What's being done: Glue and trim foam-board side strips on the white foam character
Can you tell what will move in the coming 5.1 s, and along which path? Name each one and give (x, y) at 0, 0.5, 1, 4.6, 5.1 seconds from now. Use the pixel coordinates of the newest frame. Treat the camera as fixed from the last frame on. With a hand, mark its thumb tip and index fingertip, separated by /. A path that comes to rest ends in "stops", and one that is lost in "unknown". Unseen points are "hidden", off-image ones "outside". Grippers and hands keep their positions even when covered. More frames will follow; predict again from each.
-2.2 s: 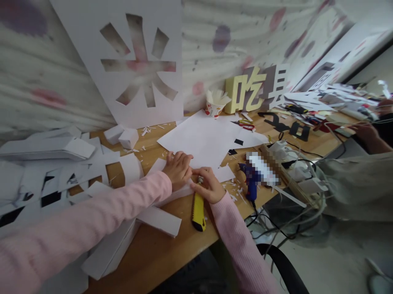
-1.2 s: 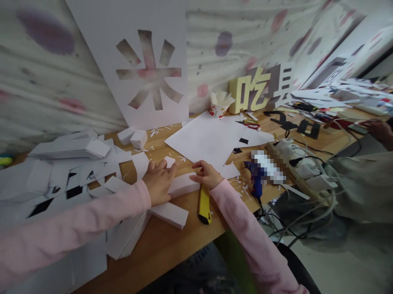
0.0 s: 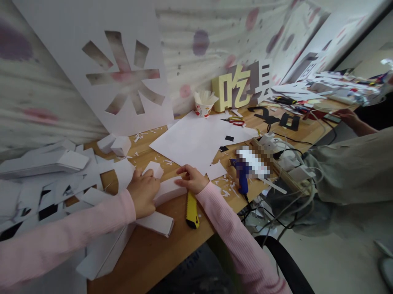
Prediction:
left hand: (152, 202)/(155, 192) (154, 202)/(155, 191) (153, 204)/(155, 189) (159, 194)/(157, 183) (159, 194)/(157, 183)

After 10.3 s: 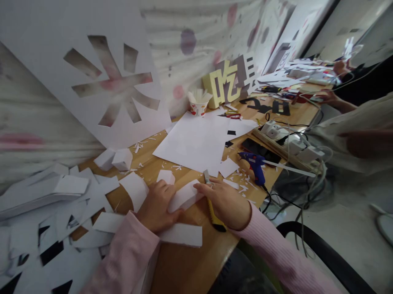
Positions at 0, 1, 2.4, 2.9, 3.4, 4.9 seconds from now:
right hand: (210, 197)/(195, 192) (190, 159)/(213, 174) (166, 168)/(191, 178) unknown

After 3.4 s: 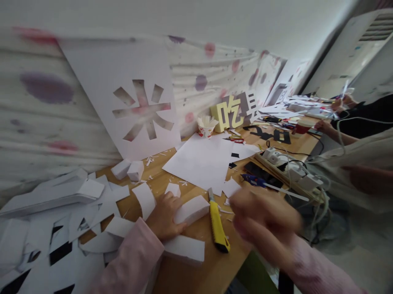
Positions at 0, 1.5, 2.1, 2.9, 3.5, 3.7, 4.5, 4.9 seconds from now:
right hand: (223, 214)/(251, 224) (184, 191)/(197, 203) (201, 218)/(193, 198) (203, 215)/(196, 206) (201, 214)/(196, 207) stops

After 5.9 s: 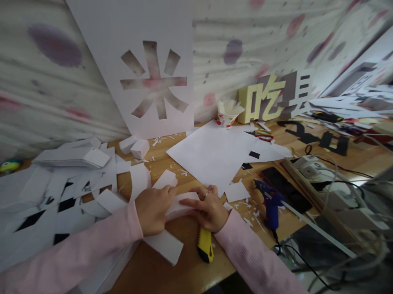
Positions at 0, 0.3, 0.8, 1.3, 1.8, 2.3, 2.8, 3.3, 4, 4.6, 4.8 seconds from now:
white foam 3D character: (146, 220) (145, 219) (145, 219) (145, 220) (144, 220) (143, 222) (140, 221) (145, 216) (117, 240) (136, 220) (135, 221)
left hand: (162, 215)/(175, 195) (165, 215)/(169, 201) (164, 221)/(169, 206) (166, 217)/(169, 206) (168, 218)/(168, 203) (168, 224)/(169, 204) (169, 190)/(168, 192) (174, 195)/(175, 196) (93, 226)/(76, 244) (113, 268)/(112, 242) (114, 264)/(112, 241)
right hand: (190, 209)/(180, 202) (190, 210)/(180, 202) (190, 210)/(181, 202) (190, 210)/(181, 202) (189, 209)/(181, 202) (189, 218)/(180, 203) (182, 185)/(186, 189) (181, 186)/(183, 187) (180, 255)/(178, 237) (162, 252)/(166, 236) (159, 254)/(164, 236)

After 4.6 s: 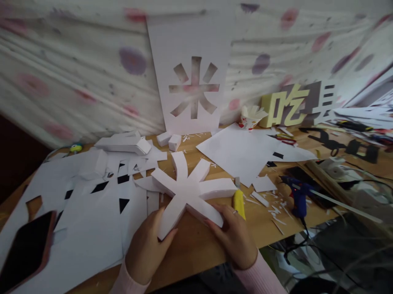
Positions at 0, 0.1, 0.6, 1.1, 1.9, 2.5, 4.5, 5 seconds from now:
white foam 3D character: (186, 192) (186, 192) (182, 181) (158, 179) (185, 192) (188, 193) hidden hidden
left hand: (171, 225)/(166, 207) (171, 221)/(168, 206) (166, 209)/(160, 193) (133, 200)/(124, 187) (135, 204)/(140, 187) unknown
right hand: (208, 218)/(209, 207) (208, 217)/(210, 206) (213, 220)/(218, 204) (322, 210)/(321, 187) (257, 178)/(259, 179) (216, 235)/(224, 256) (261, 209)/(262, 206) (258, 201)/(255, 202)

